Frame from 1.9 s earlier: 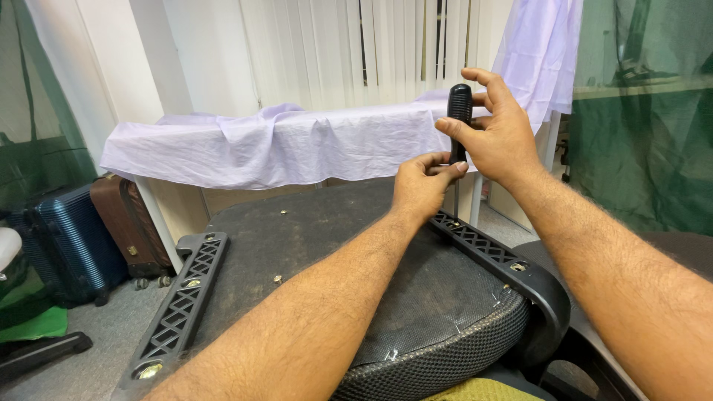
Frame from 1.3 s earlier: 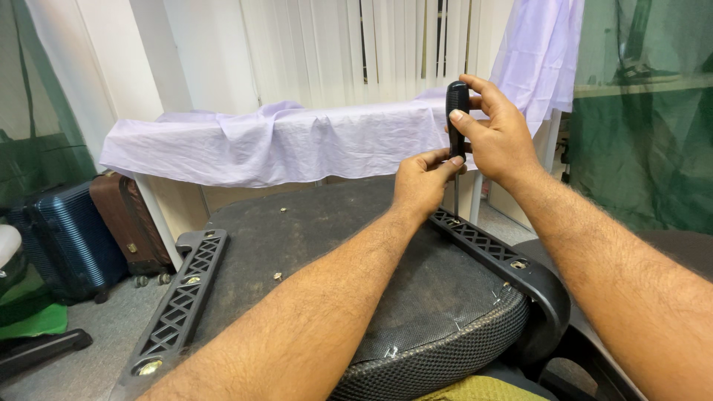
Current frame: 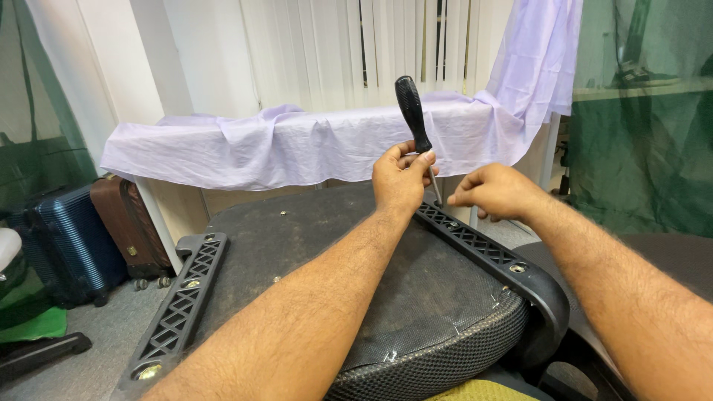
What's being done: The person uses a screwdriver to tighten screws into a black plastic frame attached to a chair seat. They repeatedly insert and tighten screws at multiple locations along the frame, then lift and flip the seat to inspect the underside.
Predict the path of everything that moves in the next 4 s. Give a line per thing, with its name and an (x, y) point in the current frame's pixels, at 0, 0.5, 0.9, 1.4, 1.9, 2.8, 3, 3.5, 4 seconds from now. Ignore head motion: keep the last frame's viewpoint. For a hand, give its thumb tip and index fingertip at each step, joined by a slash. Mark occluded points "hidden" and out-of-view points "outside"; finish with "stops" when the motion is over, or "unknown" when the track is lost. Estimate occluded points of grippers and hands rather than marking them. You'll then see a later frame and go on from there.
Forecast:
black-handled screwdriver: (422, 140) (433, 160) (436, 163) (441, 164) (441, 167) (439, 176) (440, 177) (444, 178) (451, 181)
silver screw: (452, 224) (449, 225) (452, 223) (451, 222) (464, 205) (675, 301) (673, 302) (667, 305) (656, 314)
left hand: (429, 154)/(422, 146) (428, 170)/(424, 162) (430, 171)/(428, 165) (435, 173)/(434, 167) (435, 174)/(434, 168) (433, 183)/(437, 175) (434, 183)/(437, 175) (437, 185)/(438, 175) (444, 186)/(449, 176)
right hand: (452, 198)/(461, 201) (449, 229)/(459, 225) (448, 222)/(457, 223) (449, 221)/(457, 221) (460, 203)/(464, 212) (666, 309)/(660, 299) (668, 311)/(664, 306) (664, 313)/(663, 298) (656, 312)/(665, 311)

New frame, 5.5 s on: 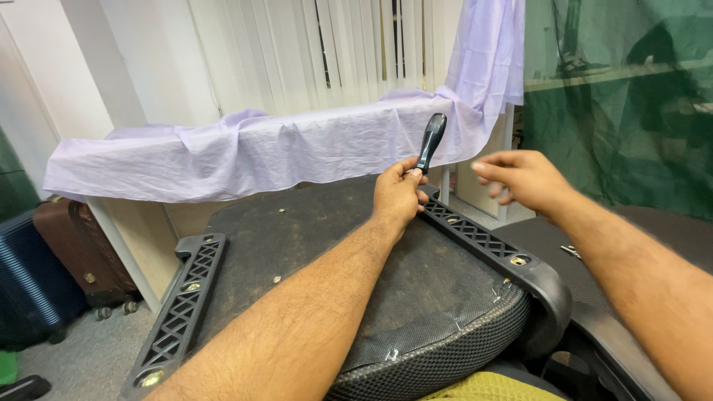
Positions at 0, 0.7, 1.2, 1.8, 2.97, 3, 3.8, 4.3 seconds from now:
black-handled screwdriver: (423, 165) (408, 133) (415, 132) (404, 130) (413, 131) stops
left hand: (418, 171)/(422, 161) (414, 153)/(402, 134) (419, 188)/(421, 175) (407, 189)/(414, 171) (418, 164)/(421, 162) (417, 165)/(420, 163) (419, 165)/(421, 159) (418, 147)/(423, 145)
right hand: (477, 168)/(476, 169) (403, 124)/(404, 110) (411, 127)/(414, 109) (400, 129)/(401, 110) (413, 118)/(417, 100) (411, 117)/(418, 95) (403, 127)/(418, 83) (403, 130)/(418, 89)

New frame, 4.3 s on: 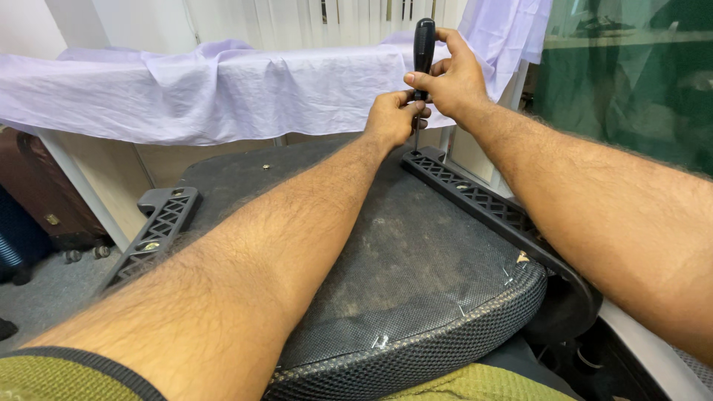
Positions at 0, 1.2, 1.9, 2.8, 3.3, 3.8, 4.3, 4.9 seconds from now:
black-handled screwdriver: (421, 87) (420, 80) (418, 83) (419, 81) (423, 81) (415, 82) (419, 84) (459, 96)
left hand: (423, 104)/(428, 102) (418, 106)/(425, 109) (418, 113)/(424, 111) (419, 112)/(424, 112) (421, 112)/(425, 111) (419, 114)/(423, 116) (421, 116)/(423, 118) (432, 165)/(408, 135)
right hand: (409, 81)/(431, 33) (404, 67)/(420, 35) (407, 82)/(421, 76) (407, 75)/(420, 65) (412, 71)/(420, 62) (399, 85)/(424, 61) (410, 79)/(419, 68) (448, 78)/(444, 84)

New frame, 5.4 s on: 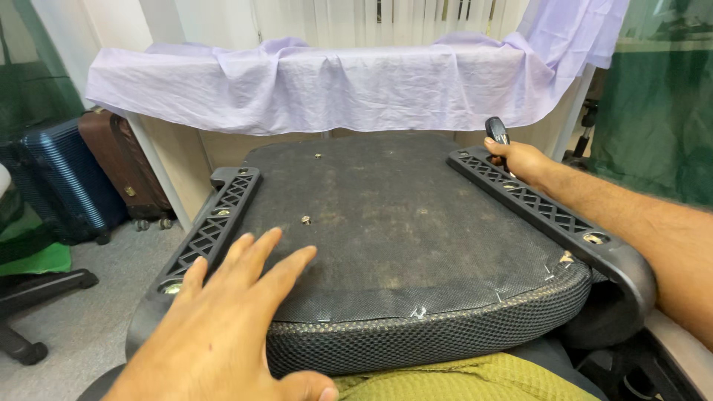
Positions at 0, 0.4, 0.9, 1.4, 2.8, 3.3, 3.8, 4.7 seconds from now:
black-handled screwdriver: (504, 154) (486, 149) (491, 156) (500, 155) (485, 67) (459, 167) (532, 65) (536, 154)
black chair seat with armrests: (390, 228) (382, 228) (368, 218) (371, 207) (276, 99) (272, 131) (308, 153) (357, 175)
left hand: (325, 368)/(301, 238) (295, 386)/(312, 267) (253, 316)/(282, 240) (267, 330)/(245, 237) (135, 68)/(158, 75) (124, 74)/(137, 83) (123, 97)/(135, 107) (118, 105)/(124, 117)
right hand: (484, 141)/(489, 160) (469, 142)/(471, 165) (457, 149)/(469, 159) (486, 136)/(478, 155) (444, 32)/(430, 64) (442, 88)/(439, 138) (507, 32)/(508, 71) (480, 155)/(464, 163)

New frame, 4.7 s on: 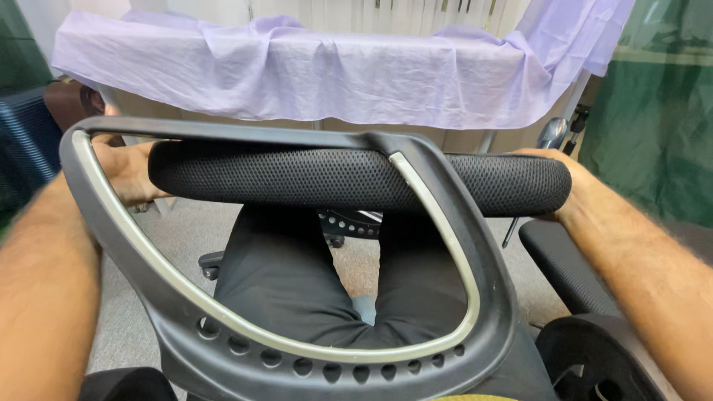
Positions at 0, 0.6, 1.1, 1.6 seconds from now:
black-handled screwdriver: (541, 156) (532, 171) (476, 191) (434, 242)
black chair seat with armrests: (351, 167) (347, 163) (322, 154) (336, 195)
left hand: (78, 73)/(86, 88) (167, 78)/(184, 156) (214, 69)/(205, 108) (217, 139)/(223, 153)
right hand: (482, 153)/(465, 160) (503, 143)/(490, 152) (457, 143)/(440, 154) (401, 240)/(384, 228)

